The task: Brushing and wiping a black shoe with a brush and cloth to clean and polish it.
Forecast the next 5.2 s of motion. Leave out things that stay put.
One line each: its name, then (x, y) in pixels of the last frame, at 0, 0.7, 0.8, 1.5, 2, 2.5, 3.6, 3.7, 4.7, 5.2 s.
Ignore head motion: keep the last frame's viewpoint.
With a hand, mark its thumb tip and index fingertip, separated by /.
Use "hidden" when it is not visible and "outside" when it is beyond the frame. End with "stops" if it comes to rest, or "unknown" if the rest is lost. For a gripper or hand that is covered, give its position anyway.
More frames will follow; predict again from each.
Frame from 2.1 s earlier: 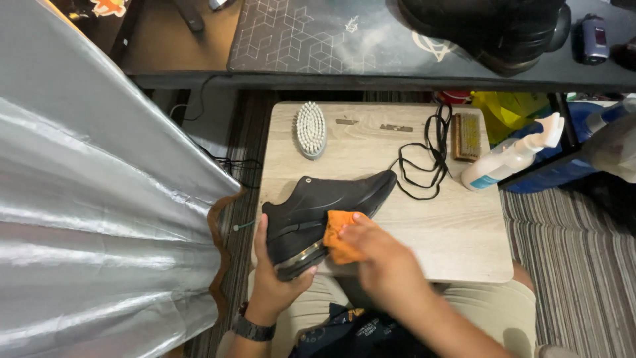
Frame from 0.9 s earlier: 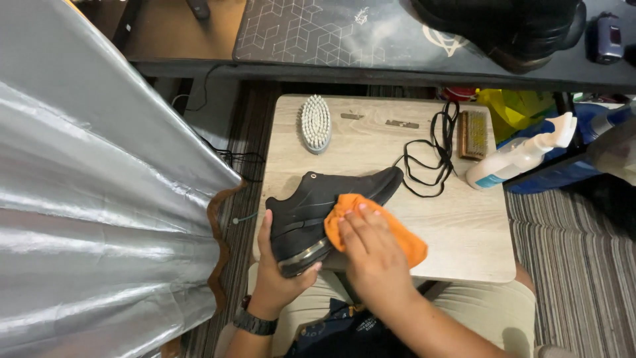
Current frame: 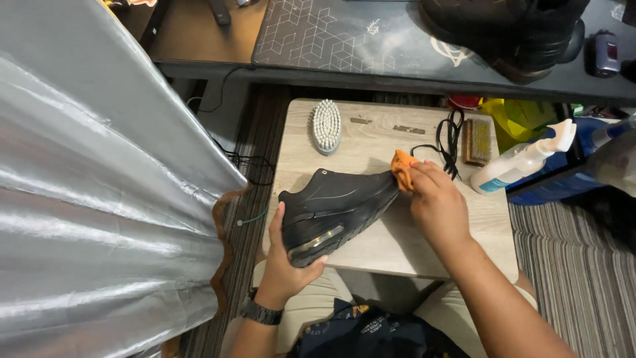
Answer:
orange cloth: (402, 171) (343, 225) (336, 228) (395, 174) (376, 204) (324, 242) (325, 234) (349, 222) (376, 217) (317, 258)
right hand: (423, 193)/(407, 173) (338, 237)/(324, 223) (334, 239)/(322, 226) (410, 183)/(391, 174) (379, 226)/(358, 204) (306, 262)/(284, 251) (330, 247)/(311, 236) (363, 238)/(343, 221) (391, 237)/(370, 219) (331, 278)/(310, 259)

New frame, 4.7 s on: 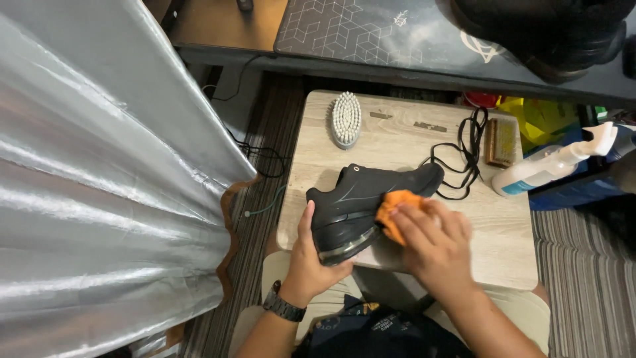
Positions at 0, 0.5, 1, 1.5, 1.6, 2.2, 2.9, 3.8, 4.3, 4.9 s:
orange cloth: (397, 213) (338, 252) (368, 232) (331, 253) (338, 261) (397, 211) (339, 245) (416, 174) (364, 213) (390, 206)
left hand: (352, 259)/(309, 201) (345, 251)/(305, 205) (352, 255)/(307, 200) (339, 244)/(308, 205) (330, 239)/(311, 208) (354, 255)/(304, 191) (341, 255)/(296, 189) (355, 252)/(302, 190) (370, 251)/(302, 197) (374, 254)/(316, 199)
right hand: (412, 234)/(393, 214) (352, 272)/(331, 252) (386, 248)/(371, 231) (343, 270)/(330, 255) (328, 281)/(313, 265) (407, 224)/(392, 212) (346, 283)/(322, 249) (424, 187)/(417, 172) (371, 229)/(355, 213) (407, 229)/(388, 206)

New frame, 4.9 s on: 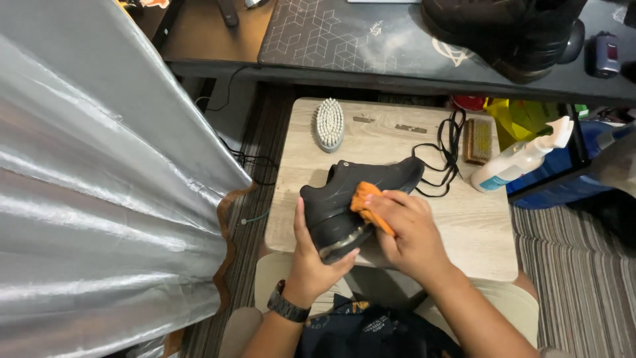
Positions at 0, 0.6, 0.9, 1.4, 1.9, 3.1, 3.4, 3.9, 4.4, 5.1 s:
orange cloth: (369, 205) (379, 206) (345, 231) (353, 232) (417, 171) (420, 186) (398, 179) (334, 219) (337, 206) (361, 198)
left hand: (355, 251)/(298, 200) (356, 254)/(302, 201) (339, 238)/(319, 208) (356, 252)/(302, 199) (347, 248)/(295, 186) (341, 246)/(295, 191) (344, 244)/(295, 189) (348, 246)/(292, 194) (343, 246)/(296, 192) (342, 242)/(296, 190)
right hand: (385, 226)/(366, 204) (393, 225)/(372, 209) (348, 259)/(327, 240) (364, 253)/(340, 238) (435, 176)/(421, 161) (434, 163)/(417, 150) (411, 204)/(392, 185) (343, 239)/(327, 219) (338, 218)/(330, 200) (365, 209)/(356, 193)

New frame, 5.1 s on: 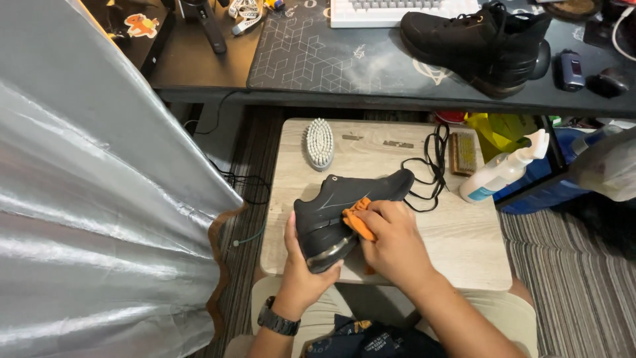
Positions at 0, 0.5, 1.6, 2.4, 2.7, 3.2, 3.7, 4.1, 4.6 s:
orange cloth: (358, 219) (331, 228) (347, 224) (354, 216) (314, 251) (344, 214) (337, 228) (333, 228) (359, 217)
right hand: (362, 229)/(352, 214) (341, 236)/(327, 225) (347, 231)/(342, 218) (355, 230)/(352, 217) (323, 264)/(315, 252) (349, 230)/(338, 211) (347, 244)/(335, 230) (339, 243)/(328, 224) (368, 238)/(351, 219)

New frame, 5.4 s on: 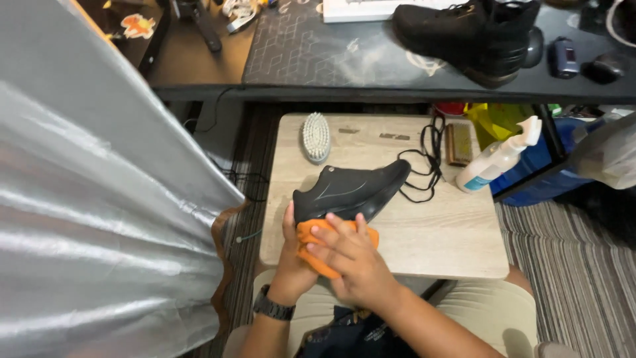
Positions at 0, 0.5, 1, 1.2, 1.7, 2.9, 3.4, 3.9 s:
orange cloth: (323, 245) (352, 216) (335, 222) (365, 205) (323, 238) (372, 212) (345, 215) (399, 216)
right hand: (332, 261)/(309, 249) (355, 235)/(344, 214) (348, 243)/(326, 222) (370, 224)/(358, 204) (323, 257)/(305, 238) (380, 230)/(365, 211) (351, 222)/(344, 222) (412, 213)/(397, 205)

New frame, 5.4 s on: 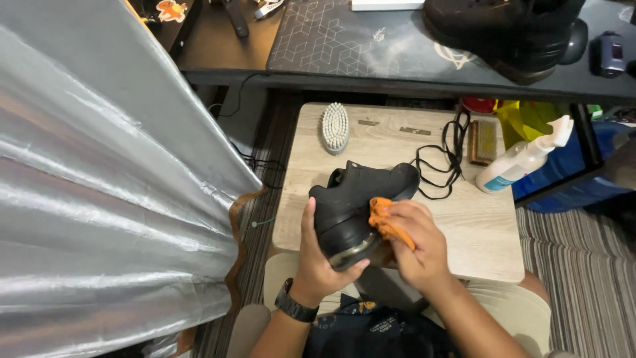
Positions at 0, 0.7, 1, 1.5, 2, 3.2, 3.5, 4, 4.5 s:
orange cloth: (388, 222) (376, 243) (364, 250) (378, 227) (385, 230) (406, 176) (423, 183) (404, 184) (414, 297)
left hand: (365, 260)/(311, 204) (364, 263)/(310, 206) (362, 266)/(311, 210) (352, 262)/(298, 208) (356, 263)/(305, 206) (353, 256)/(308, 204) (354, 258)/(309, 206) (354, 257)/(309, 206) (359, 257)/(310, 203)
right hand: (394, 234)/(379, 222) (386, 253)/(369, 241) (372, 267)/(360, 253) (381, 231)/(372, 224) (386, 235)/(377, 225) (408, 184)/(401, 169) (423, 148)/(430, 161) (405, 202)/(395, 183) (423, 264)/(399, 255)

